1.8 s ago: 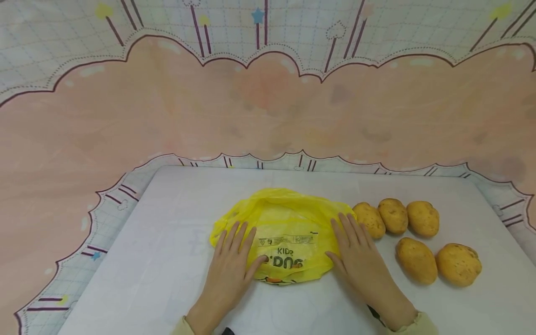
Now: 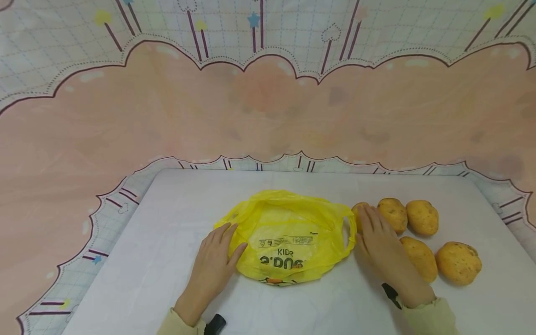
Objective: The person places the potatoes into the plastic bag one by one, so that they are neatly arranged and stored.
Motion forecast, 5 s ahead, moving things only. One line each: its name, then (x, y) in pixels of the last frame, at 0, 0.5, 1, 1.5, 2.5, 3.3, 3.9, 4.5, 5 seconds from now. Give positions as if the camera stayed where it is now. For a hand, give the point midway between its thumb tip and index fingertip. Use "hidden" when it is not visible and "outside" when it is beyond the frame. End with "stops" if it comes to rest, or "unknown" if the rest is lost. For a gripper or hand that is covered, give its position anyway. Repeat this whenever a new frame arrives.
yellow potato: (366, 219) (366, 219) (366, 219) (366, 219) (366, 217) (366, 210) (363, 202) (347, 203) (332, 208)
left hand: (236, 235) (234, 231) (231, 226) stops
right hand: (352, 221) (355, 219) (355, 219) (355, 220) (355, 219) (357, 214) (356, 205) (341, 206) (324, 212)

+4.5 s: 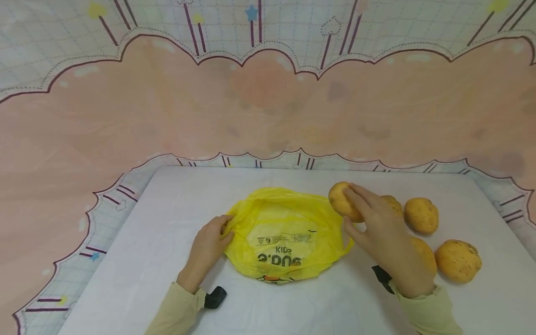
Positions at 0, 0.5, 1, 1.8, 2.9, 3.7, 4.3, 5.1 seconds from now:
yellow potato: (346, 201) (330, 206) (315, 213) (293, 218) (279, 217) (272, 215) (268, 213) (268, 213)
right hand: (340, 204) (323, 210) (308, 217) (284, 219) (267, 217) (260, 214) stops

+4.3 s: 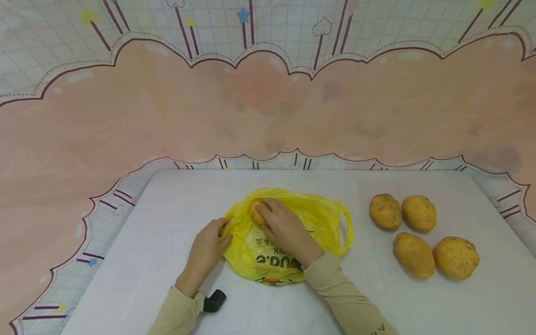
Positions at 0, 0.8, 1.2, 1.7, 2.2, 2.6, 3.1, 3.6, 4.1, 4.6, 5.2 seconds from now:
right hand: (253, 215) (253, 217) (257, 215) (268, 216) (279, 213) (288, 212) (299, 212) (312, 209) (325, 205) (338, 201) (348, 201)

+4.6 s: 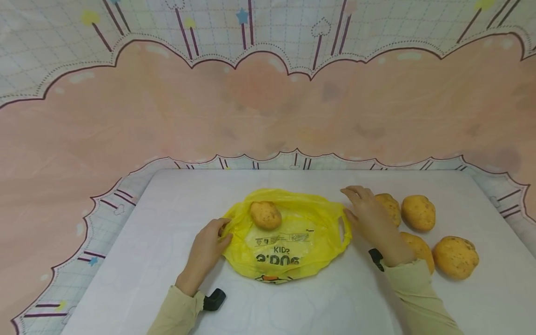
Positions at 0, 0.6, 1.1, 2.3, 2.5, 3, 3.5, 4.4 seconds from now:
yellow potato: (388, 209) (388, 209) hidden (384, 211) (385, 210) (380, 205) (365, 202) (349, 199)
right hand: (338, 201) (347, 200) (355, 200) (365, 205) (366, 206) (362, 199) (349, 201) (336, 197)

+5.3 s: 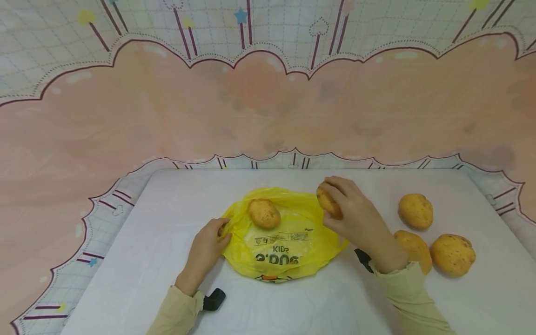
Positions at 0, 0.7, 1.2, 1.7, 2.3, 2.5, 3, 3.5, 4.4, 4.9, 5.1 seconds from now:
yellow potato: (331, 202) (316, 209) (308, 215) (302, 217) (296, 215) stops
right hand: (318, 201) (302, 210) (293, 217) (288, 219) (282, 218) (280, 217) (278, 217) (277, 213) (284, 217) (296, 220) (301, 221)

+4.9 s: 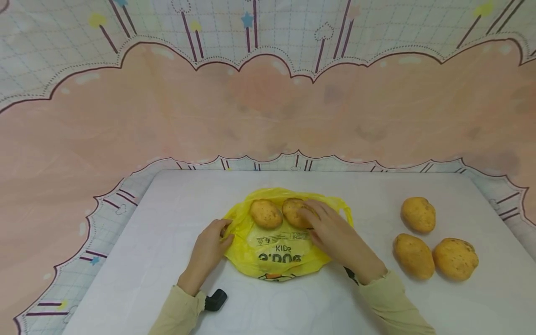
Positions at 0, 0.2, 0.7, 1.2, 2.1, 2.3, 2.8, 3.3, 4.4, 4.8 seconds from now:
right hand: (299, 222) (304, 222) (317, 225) (327, 225) (350, 234) (356, 233) (364, 237) (373, 239) (385, 243) (386, 243)

